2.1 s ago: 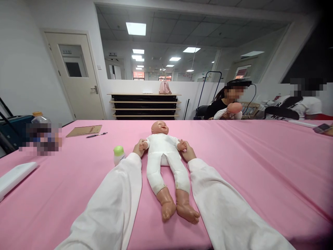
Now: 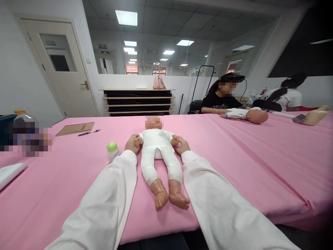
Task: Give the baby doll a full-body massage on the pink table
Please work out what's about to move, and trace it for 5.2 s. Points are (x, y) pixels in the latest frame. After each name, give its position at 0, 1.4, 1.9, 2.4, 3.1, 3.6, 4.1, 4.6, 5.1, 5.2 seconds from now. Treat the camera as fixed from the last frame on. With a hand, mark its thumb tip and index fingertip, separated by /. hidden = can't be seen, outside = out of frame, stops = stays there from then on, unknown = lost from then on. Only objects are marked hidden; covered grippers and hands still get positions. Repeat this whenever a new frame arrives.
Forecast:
left hand: (138, 143)/(140, 137) (140, 129)/(137, 125) (138, 140)/(135, 132) (139, 146)/(141, 140) (140, 129)/(139, 128) (140, 130)/(141, 129) (139, 138)/(136, 129) (138, 145)/(141, 137) (144, 132)/(141, 128) (144, 130)/(141, 126)
right hand: (173, 144)/(172, 135) (174, 126)/(173, 126) (175, 141)/(177, 131) (178, 147)/(173, 142) (175, 127)/(179, 124) (172, 128)/(171, 126) (172, 137)/(175, 128) (176, 145)/(173, 137) (174, 130)/(176, 125) (174, 128)/(175, 125)

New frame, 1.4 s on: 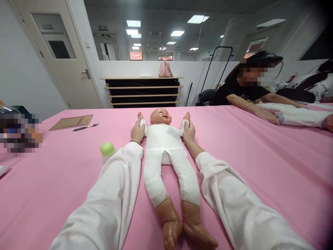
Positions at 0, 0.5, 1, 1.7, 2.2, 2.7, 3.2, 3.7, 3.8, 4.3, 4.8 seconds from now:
left hand: (143, 125)/(140, 119) (141, 138)/(138, 129) (141, 146)/(144, 139) (144, 125)/(142, 123) (144, 126)/(144, 124) (142, 136)/(138, 125) (140, 145)/(144, 136) (148, 129)/(144, 124) (148, 126)/(145, 122) (142, 125)/(141, 125) (143, 126)/(141, 124)
right hand: (185, 122)/(184, 121) (187, 141)/(190, 129) (191, 149)/(184, 142) (187, 123)/(192, 120) (182, 123)/(181, 121) (183, 136)/(188, 125) (189, 146)/(184, 136) (186, 127)/(189, 120) (185, 125)/(187, 120) (185, 125)/(184, 125) (185, 125)/(184, 126)

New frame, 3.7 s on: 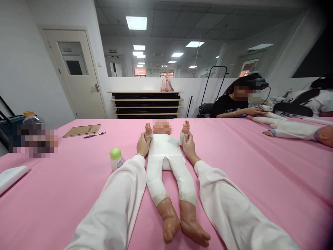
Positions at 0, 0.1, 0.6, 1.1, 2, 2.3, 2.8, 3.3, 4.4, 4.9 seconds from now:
left hand: (150, 137)/(147, 133) (150, 135)/(148, 131) (145, 134)/(144, 134) (146, 134)/(144, 133) (147, 135)/(144, 133) (147, 134)/(145, 131) (147, 141)/(142, 135) (146, 144)/(147, 140) (142, 134)/(139, 132) (137, 138)/(124, 140)
right hand: (184, 136)/(187, 130) (184, 134)/(185, 130) (184, 134)/(183, 135) (184, 135)/(183, 136) (184, 134)/(183, 136) (183, 135)/(183, 135) (182, 141)/(185, 133) (183, 146)/(181, 139) (185, 135)/(187, 133) (196, 139)/(206, 137)

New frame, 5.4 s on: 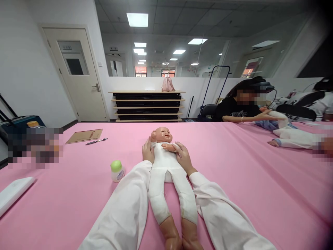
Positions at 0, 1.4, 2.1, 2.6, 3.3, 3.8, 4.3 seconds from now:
right hand: (177, 152)/(172, 145) (178, 151)/(175, 143) (187, 147)/(194, 142) (184, 147)/(191, 140) (175, 152)/(169, 146) (189, 148)/(195, 145) (183, 148)/(188, 141)

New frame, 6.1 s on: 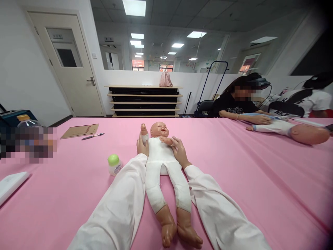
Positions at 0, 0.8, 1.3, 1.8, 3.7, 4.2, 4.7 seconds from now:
left hand: (146, 140)/(139, 132) (150, 143)/(155, 136) unknown
right hand: (173, 145)/(170, 139) (170, 147)/(167, 139) (195, 143)/(198, 144) (176, 143)/(178, 136) (171, 144)/(165, 139) (178, 143)/(179, 137) (184, 142)/(189, 135)

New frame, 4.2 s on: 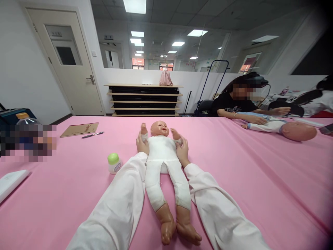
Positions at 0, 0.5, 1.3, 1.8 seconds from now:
right hand: (178, 142)/(180, 136) (184, 140)/(189, 134) (185, 142)/(189, 138) (181, 142)/(186, 135)

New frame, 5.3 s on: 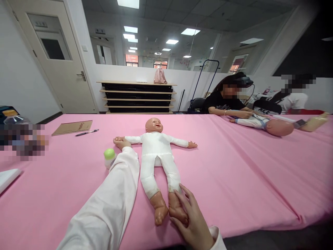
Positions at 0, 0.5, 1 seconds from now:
right hand: (174, 214)/(175, 191) (188, 214)/(188, 206) (201, 169)/(195, 158)

